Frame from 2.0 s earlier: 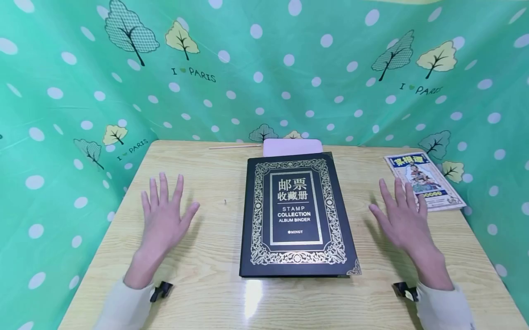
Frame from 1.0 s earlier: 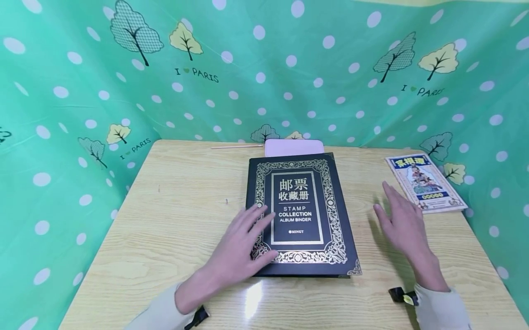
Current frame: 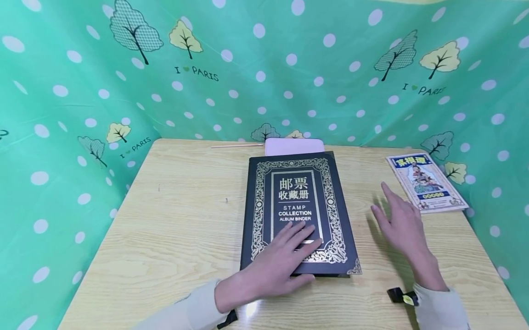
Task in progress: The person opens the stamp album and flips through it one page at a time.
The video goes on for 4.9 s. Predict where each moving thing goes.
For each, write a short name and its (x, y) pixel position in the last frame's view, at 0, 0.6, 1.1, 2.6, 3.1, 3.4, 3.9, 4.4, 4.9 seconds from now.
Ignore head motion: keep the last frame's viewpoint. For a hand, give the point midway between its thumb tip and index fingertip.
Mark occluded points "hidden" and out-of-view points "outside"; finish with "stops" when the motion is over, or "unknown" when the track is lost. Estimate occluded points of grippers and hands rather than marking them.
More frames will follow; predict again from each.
black stamp album binder: (297, 214) (296, 211) (293, 207) (286, 210) (283, 210) (283, 209) (287, 208) (293, 210) (295, 212)
left hand: (317, 261) (318, 265) (311, 261) (272, 257) (266, 257) (269, 261) (272, 259) (293, 264) (295, 263)
right hand: (379, 194) (377, 195) (375, 196) (324, 226) (322, 229) (323, 229) (325, 227) (329, 225) (329, 225)

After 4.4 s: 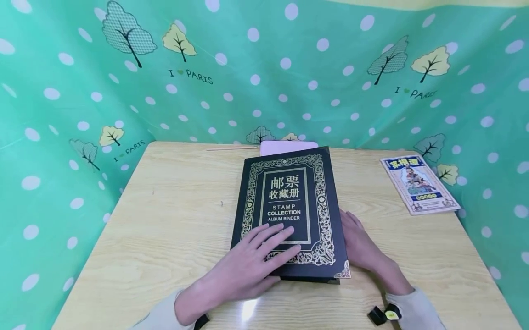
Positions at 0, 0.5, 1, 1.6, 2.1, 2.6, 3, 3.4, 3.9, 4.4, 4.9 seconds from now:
black stamp album binder: (288, 213) (289, 215) (286, 211) (276, 216) (248, 218) (231, 219) (232, 219) (235, 221) stops
left hand: (288, 267) (290, 266) (292, 265) (241, 247) unknown

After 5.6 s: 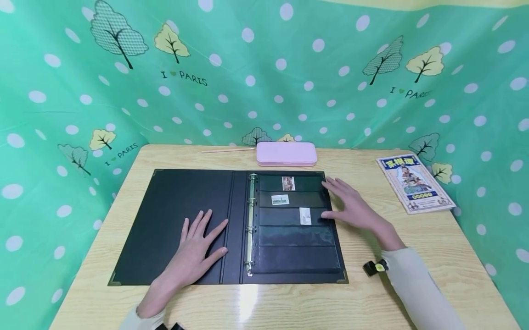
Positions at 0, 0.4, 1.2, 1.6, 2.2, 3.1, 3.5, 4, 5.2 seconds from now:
black stamp sleeve page: (294, 222) (294, 222) (294, 220) (292, 219) (293, 218) (286, 208) (283, 211) (267, 207) (236, 203)
left hand: (223, 236) (223, 236) (223, 235) (222, 236) (222, 236) (221, 226) (240, 216) (250, 206) (217, 186)
right hand: (320, 199) (315, 190) (314, 194) (312, 195) (320, 181) (328, 166) (332, 164) (306, 180) (313, 172)

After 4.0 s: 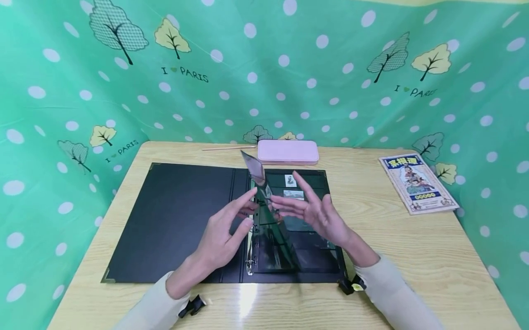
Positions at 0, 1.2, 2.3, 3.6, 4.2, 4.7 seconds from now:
black stamp sleeve page: (269, 211) (236, 204) (220, 209) (207, 206) (206, 216) (210, 220)
left hand: (251, 206) (217, 185) (195, 185) (175, 181) (170, 198) (173, 214)
right hand: (308, 180) (315, 171) (312, 188) unknown

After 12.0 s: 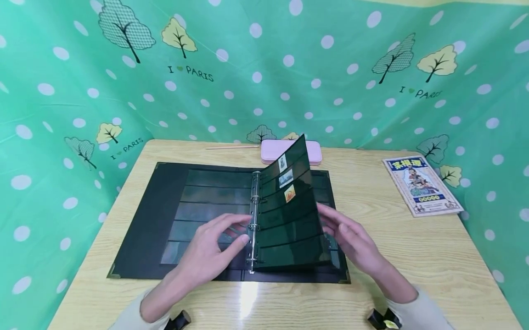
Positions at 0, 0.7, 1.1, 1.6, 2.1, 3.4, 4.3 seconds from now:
black stamp sleeve page: (290, 211) (266, 211) (261, 213) (244, 209) (227, 207) (216, 202) (207, 210)
left hand: (247, 228) (253, 199) (244, 201) (219, 192) (197, 186) (191, 172) (166, 188)
right hand: (326, 214) (283, 239) (285, 245) (306, 233) (311, 236) stops

